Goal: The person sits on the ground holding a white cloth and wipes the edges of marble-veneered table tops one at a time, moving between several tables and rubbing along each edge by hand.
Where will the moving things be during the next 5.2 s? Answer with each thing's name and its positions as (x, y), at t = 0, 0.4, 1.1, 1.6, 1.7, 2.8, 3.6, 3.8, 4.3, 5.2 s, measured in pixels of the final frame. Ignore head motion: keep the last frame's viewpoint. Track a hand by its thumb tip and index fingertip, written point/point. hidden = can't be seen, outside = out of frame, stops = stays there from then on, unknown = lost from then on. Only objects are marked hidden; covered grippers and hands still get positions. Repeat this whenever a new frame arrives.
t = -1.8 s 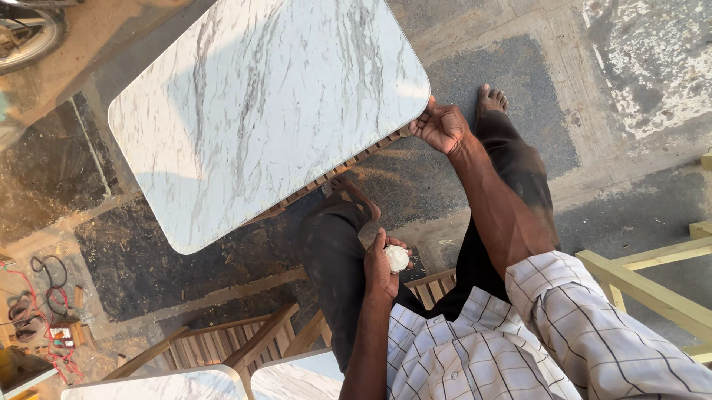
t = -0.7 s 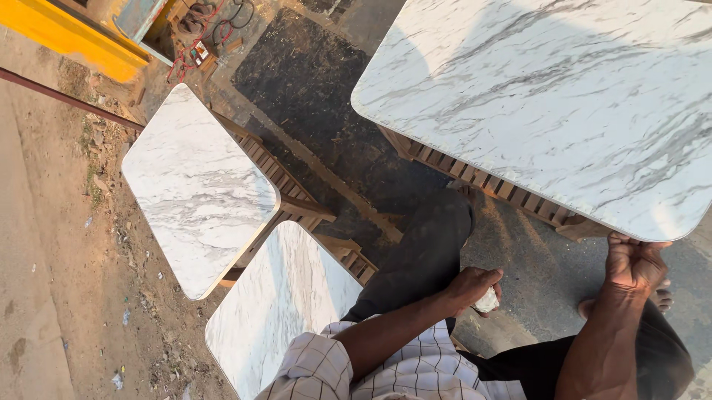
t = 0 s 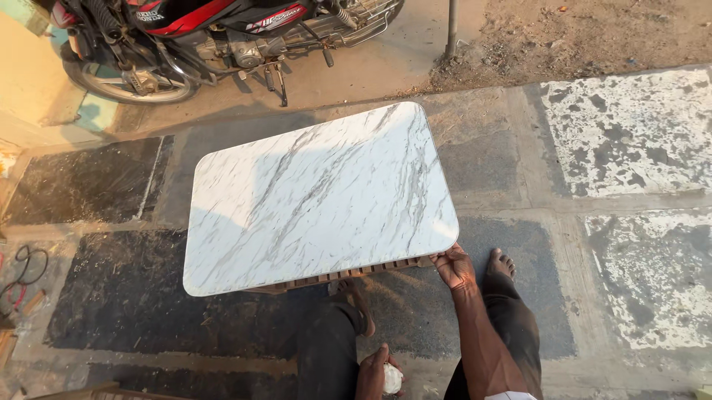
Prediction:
lump of white putty: (392, 379) (389, 381) (387, 376) (401, 307) (406, 304) (413, 352) (414, 349) (413, 347) (420, 349) (391, 328)
small flat scraper blade: hidden hidden (448, 272) hidden hidden (416, 247) (418, 248) (419, 248) (421, 258) hidden
left hand: (384, 339)/(395, 363) (380, 344)/(393, 367) (375, 341)/(391, 355) (376, 294)/(403, 291) (387, 297)/(406, 293) (386, 324)/(414, 330) (391, 323)/(415, 328) (391, 322)/(414, 326) (399, 323)/(420, 329) (372, 319)/(384, 313)
right hand: (442, 242)/(437, 221) (446, 242)/(445, 230) (449, 261)/(448, 260) (398, 323)/(403, 313) (401, 324)/(408, 310) (414, 254)/(407, 240) (424, 237)/(418, 239) (413, 241)/(410, 234) (416, 262)/(417, 260) (388, 338)/(395, 344)

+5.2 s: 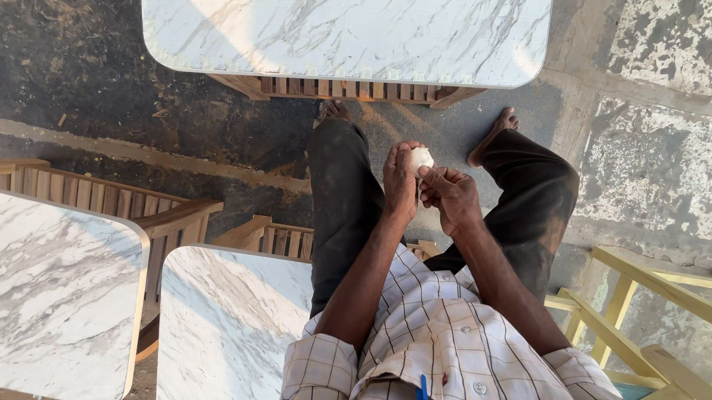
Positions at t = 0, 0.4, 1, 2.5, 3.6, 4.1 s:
lump of white putty: (421, 160) (420, 168) (419, 180) (434, 171) (414, 137) (429, 146)
left hand: (404, 146)/(415, 143) (387, 150)/(393, 140) (403, 140)/(421, 163) (426, 150)/(433, 153) (376, 111)/(417, 111) (425, 125)/(434, 115)
right hand: (425, 168)/(426, 176) (408, 187)/(401, 162) (466, 87)/(465, 60) (463, 111)/(463, 93) (408, 159)/(411, 124) (419, 157)/(414, 137)

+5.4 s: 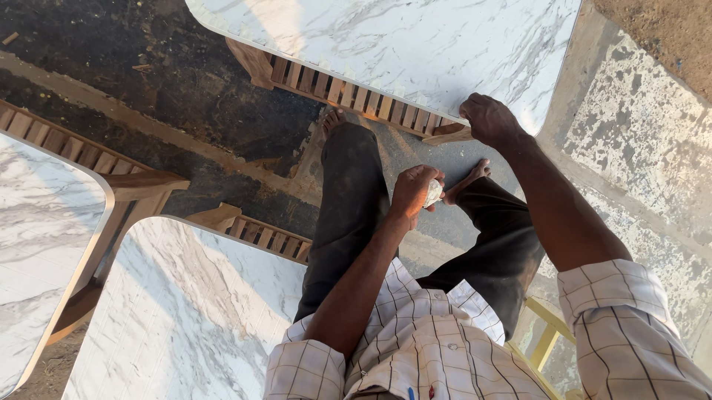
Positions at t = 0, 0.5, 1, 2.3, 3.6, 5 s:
lump of white putty: (433, 192) (435, 190) (429, 188) (425, 183) (414, 182) (419, 151)
small flat scraper blade: hidden (462, 119) hidden hidden (399, 125) hidden
left hand: (436, 173)/(442, 178) (436, 172)/(443, 176) (429, 169)/(435, 171) (420, 167)/(422, 161) (401, 156)/(415, 163) (406, 128)/(419, 129)
right hand: (468, 113)/(460, 111) (461, 116)/(462, 99) (430, 136)/(433, 123) (436, 121)/(439, 107) (395, 139)/(394, 129) (420, 167)/(431, 154)

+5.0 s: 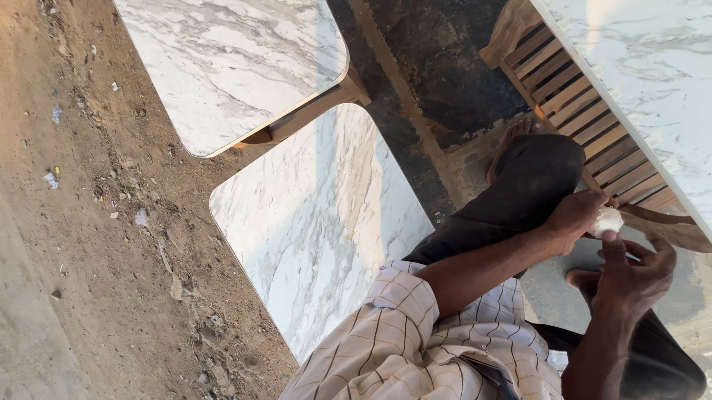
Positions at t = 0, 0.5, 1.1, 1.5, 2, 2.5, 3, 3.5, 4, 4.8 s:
lump of white putty: (606, 222) (542, 199) (467, 172) hidden hidden hidden (477, 115) (536, 162) (514, 183) (520, 197)
small flat scraper blade: hidden hidden hidden hidden hidden hidden hidden (586, 160) (601, 162) (625, 167)
left hand: (612, 192)/(625, 203) (640, 173)/(655, 186) (474, 154)/(478, 158) (399, 158)/(398, 154) (406, 165)/(406, 158) (398, 166)/(400, 160) (487, 95)/(488, 101) (561, 160)/(541, 152) (534, 161)/(524, 156) (546, 182)/(546, 192)
right hand: (609, 236)/(631, 232) (570, 202)/(596, 194) (639, 231)/(650, 218) (639, 195)/(656, 178) (647, 192)/(659, 189) (655, 193)/(656, 186) (629, 203)/(627, 201) (589, 181)/(575, 178) (543, 197)/(534, 204) (615, 167)/(645, 149)

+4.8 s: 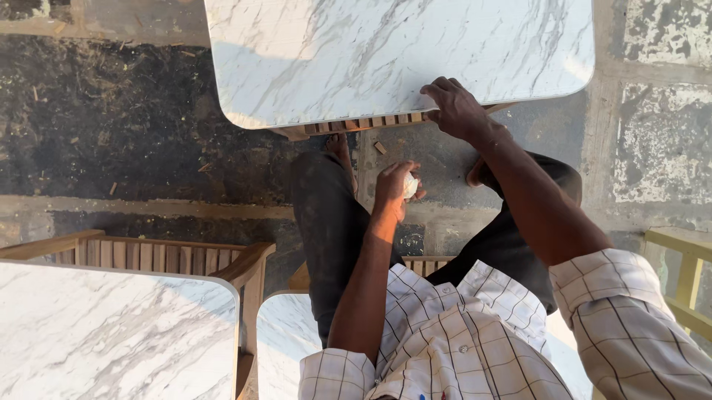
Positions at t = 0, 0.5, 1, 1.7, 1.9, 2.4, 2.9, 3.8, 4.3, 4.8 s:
lump of white putty: (409, 186) (426, 175) (426, 175) (414, 167) (411, 165) (394, 154) (402, 170) (416, 149) (413, 147) (410, 144)
left hand: (408, 162)/(416, 163) (425, 152)/(431, 155) (424, 152)/(431, 156) (403, 150)/(409, 147) (397, 147)/(406, 144) (404, 143)/(394, 145) (384, 156)/(380, 148) (398, 104)/(419, 118) (390, 104)/(410, 115) (400, 113)/(409, 115)
right hand: (425, 115)/(422, 89) (421, 104)/(422, 87) (424, 93)/(417, 82) (438, 104)/(434, 105) (425, 117)/(420, 115) (415, 155)/(407, 159) (401, 176)/(411, 177) unknown

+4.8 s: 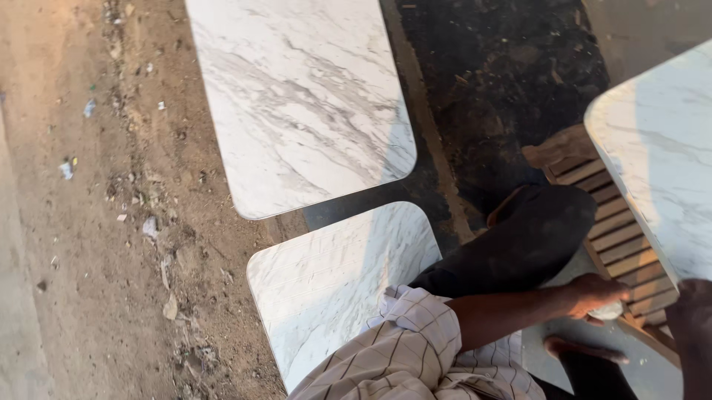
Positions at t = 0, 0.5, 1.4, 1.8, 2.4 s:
lump of white putty: (606, 310) (569, 311) (581, 303) (607, 316) (594, 295)
left hand: (648, 293)/(640, 300) (584, 290)/(590, 297) (603, 284)/(599, 288) (609, 287)/(615, 301) (606, 282)/(609, 288)
right hand: (678, 278)/(676, 281) (595, 291)/(655, 270) (593, 323)/(585, 325) (605, 310)/(590, 321) (608, 315)/(621, 326)

